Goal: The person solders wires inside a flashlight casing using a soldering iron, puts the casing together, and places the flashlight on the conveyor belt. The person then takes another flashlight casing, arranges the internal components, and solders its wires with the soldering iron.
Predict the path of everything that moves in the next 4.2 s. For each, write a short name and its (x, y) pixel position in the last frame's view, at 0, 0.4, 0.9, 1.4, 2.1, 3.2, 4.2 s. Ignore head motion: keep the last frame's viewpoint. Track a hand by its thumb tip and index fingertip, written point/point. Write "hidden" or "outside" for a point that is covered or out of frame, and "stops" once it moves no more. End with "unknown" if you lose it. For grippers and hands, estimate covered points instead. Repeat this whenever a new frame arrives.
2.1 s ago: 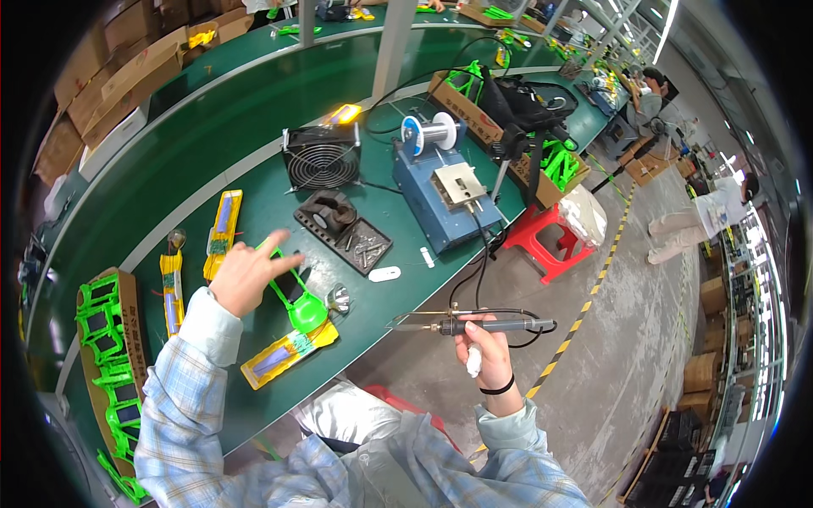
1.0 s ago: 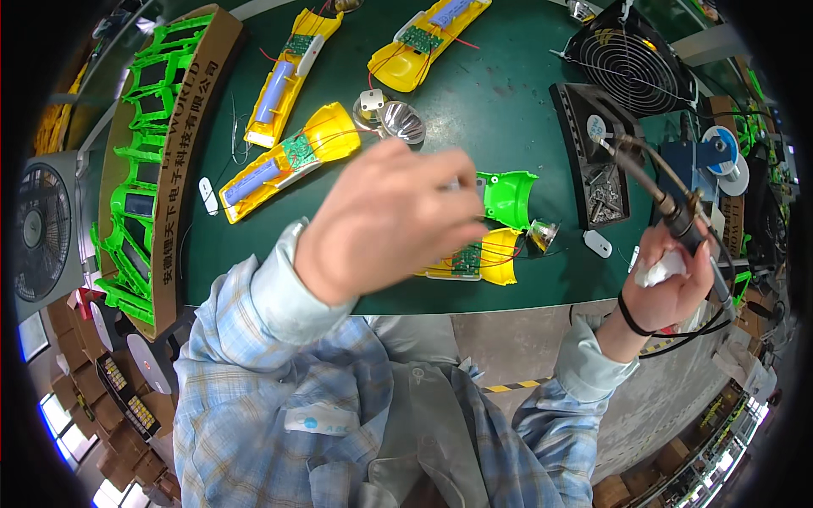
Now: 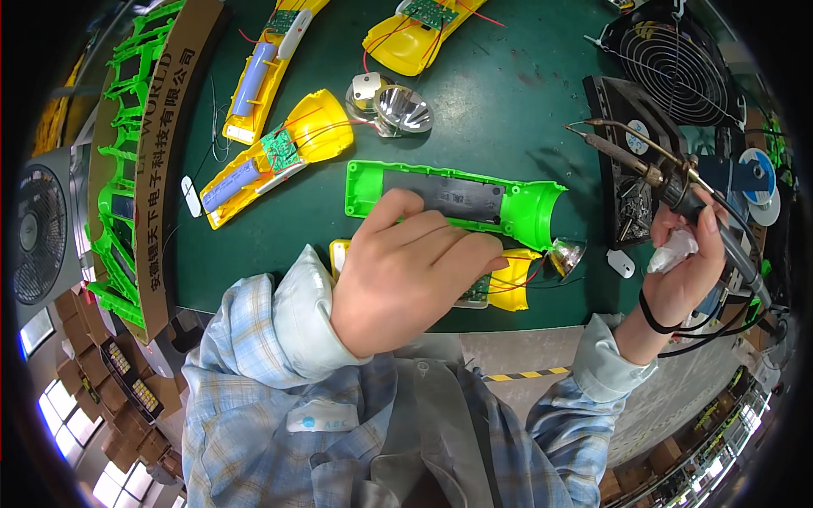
soldering iron with solder feeder: (680, 197) (669, 174) (673, 205) (660, 218) (627, 223) (617, 213) (610, 218)
crumpled white tissue: (672, 251) (667, 220) (665, 237) (658, 245) (628, 246) (614, 239) (611, 241)
left hand: (474, 266)/(479, 258) (453, 230)/(457, 219) (446, 239)/(456, 227) (435, 248)/(454, 230) (429, 255)/(441, 239) (441, 243)/(438, 239) (442, 230)/(443, 223)
right hand: (708, 206)/(688, 181) (706, 187)/(680, 147) (695, 221)/(687, 181) (675, 228)/(676, 188) (640, 251)/(651, 194) (629, 226)/(629, 185) (624, 255)/(630, 201)

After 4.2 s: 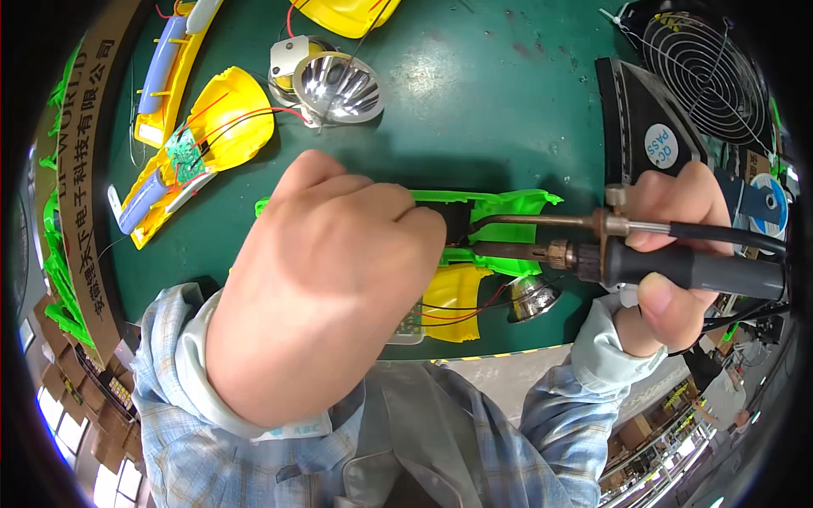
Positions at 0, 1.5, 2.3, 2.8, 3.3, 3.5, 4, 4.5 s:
soldering iron with solder feeder: (631, 264) (643, 261) (652, 263) (678, 272) (671, 271) (679, 278) (712, 242) (712, 100)
crumpled white tissue: (628, 296) (631, 292) (642, 295) (661, 300) (659, 303) (666, 308) (686, 285) (681, 231)
right hand: (642, 323)/(658, 242) (649, 304)/(659, 224) (668, 301)/(682, 229) (692, 297)/(698, 229) (694, 308)/(697, 240) (699, 308)/(704, 243) (726, 272)/(722, 211) unknown

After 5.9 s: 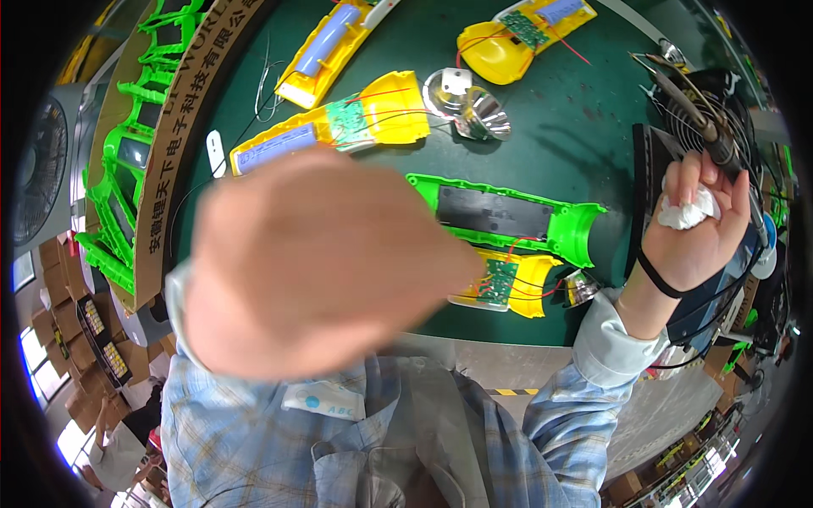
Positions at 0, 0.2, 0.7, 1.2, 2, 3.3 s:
soldering iron with solder feeder: (720, 146) (727, 147) (726, 147) (696, 153) (675, 172) (621, 208)
crumpled white tissue: (687, 210) (691, 204) (693, 208) (665, 208) (646, 221) (601, 244)
left hand: (424, 288)/(444, 273) (516, 311)/(539, 290) (533, 302)/(548, 292) (462, 278)/(470, 252) (435, 258)/(449, 249) (404, 233)/(402, 229)
right hand: (746, 185)/(718, 160) (749, 179)/(722, 154) (747, 180)/(723, 156) (724, 178)/(689, 128) (697, 184)/(668, 145) (640, 219)/(619, 176)

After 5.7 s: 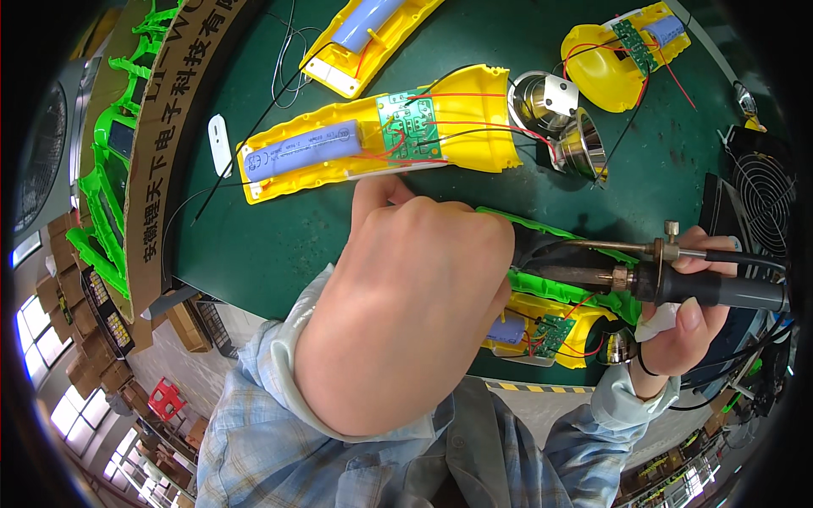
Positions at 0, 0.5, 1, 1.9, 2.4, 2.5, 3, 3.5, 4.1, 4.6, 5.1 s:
soldering iron with solder feeder: (678, 286) (719, 301) (691, 292) (687, 298) (685, 302) (684, 302) (728, 317) (677, 307) (677, 304) (676, 303) (724, 316)
crumpled white tissue: (658, 320) (686, 329) (666, 323) (663, 327) (661, 329) (660, 328) (687, 332) (650, 326) (651, 326) (651, 326) (680, 332)
right hand: (688, 309)/(676, 254) (729, 328)/(715, 266) (705, 317)/(695, 254) (690, 332)/(697, 272) (688, 339)/(684, 278) (689, 337)/(686, 277) (722, 361)/(732, 305) (675, 335)/(687, 287) (670, 341)/(689, 280) (677, 340)/(689, 281) (713, 343)/(728, 300)

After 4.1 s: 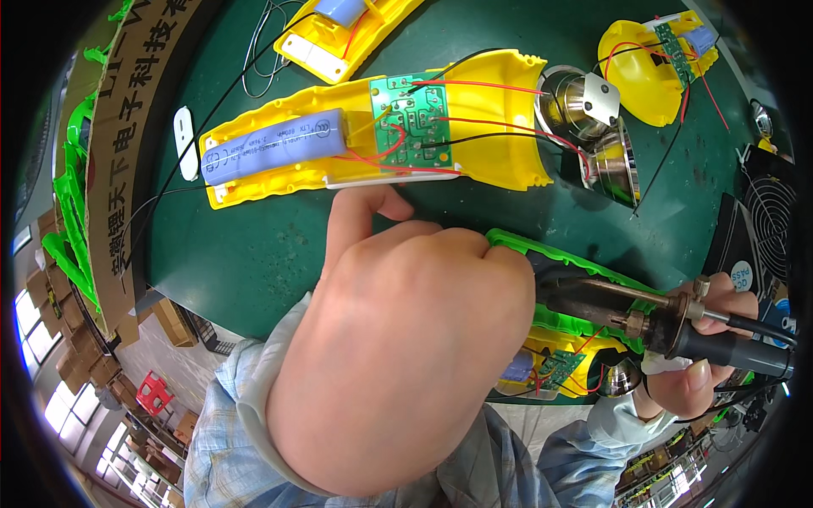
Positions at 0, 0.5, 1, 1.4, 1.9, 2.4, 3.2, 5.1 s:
soldering iron with solder feeder: (694, 342) (693, 340) (734, 350) (718, 344) (697, 343) (693, 343) (691, 337) (721, 337)
crumpled white tissue: (664, 363) (665, 363) (689, 363) (678, 364) (668, 364) (665, 364) (663, 361) (690, 360)
left hand: (547, 295)/(547, 305) (467, 295)/(467, 300) (468, 301)/(467, 303) (465, 311)/(471, 303) (471, 299)/(480, 297) unknown
right hand: (684, 382)/(707, 314) (692, 381)/(706, 315) (723, 380)/(738, 331) (715, 374)/(722, 319) (696, 385)/(707, 316) (690, 386)/(703, 313) (688, 379)/(700, 310) (725, 369)/(722, 307)

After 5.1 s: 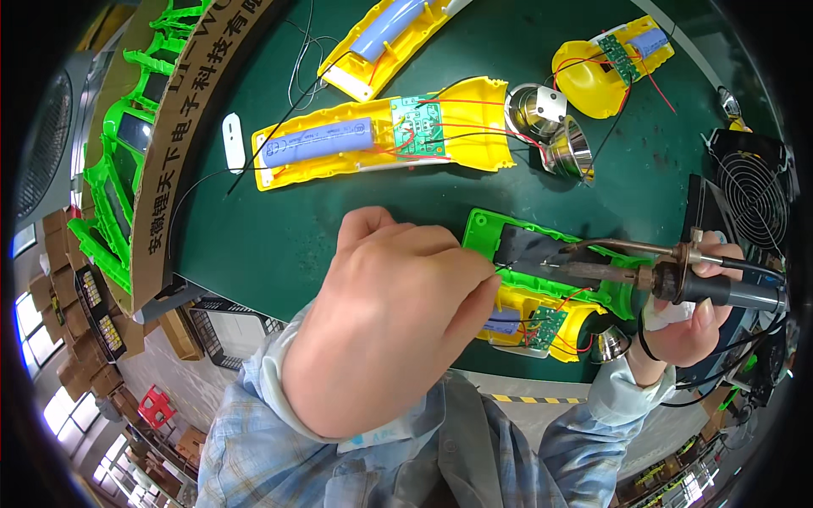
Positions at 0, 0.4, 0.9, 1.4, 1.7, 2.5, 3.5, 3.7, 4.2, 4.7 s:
soldering iron with solder feeder: (695, 287) (675, 285) (667, 288) (667, 290) (666, 291) (662, 289) (667, 287) (666, 287) (671, 288) (714, 284)
crumpled white tissue: (668, 312) (653, 311) (652, 314) (651, 316) (651, 316) (644, 315) (648, 314) (647, 314) (650, 314) (688, 316)
left hand: (470, 296)/(475, 284) (462, 280)/(469, 271) (479, 280)/(481, 278) (482, 274)/(484, 272) (482, 277)/(484, 275) (472, 274)/(470, 271) (473, 269)/(469, 268) (472, 270)/(469, 266) (469, 271)/(468, 263) (486, 215)/(520, 197)
right hand: (703, 312)/(693, 263) (679, 311)/(678, 259) (674, 331)/(672, 271) (672, 330)/(669, 279) (671, 325)/(668, 276) (666, 328)/(666, 271) (678, 330)/(670, 270) (675, 330)/(669, 271) (681, 323)/(673, 270) (724, 308)/(719, 254)

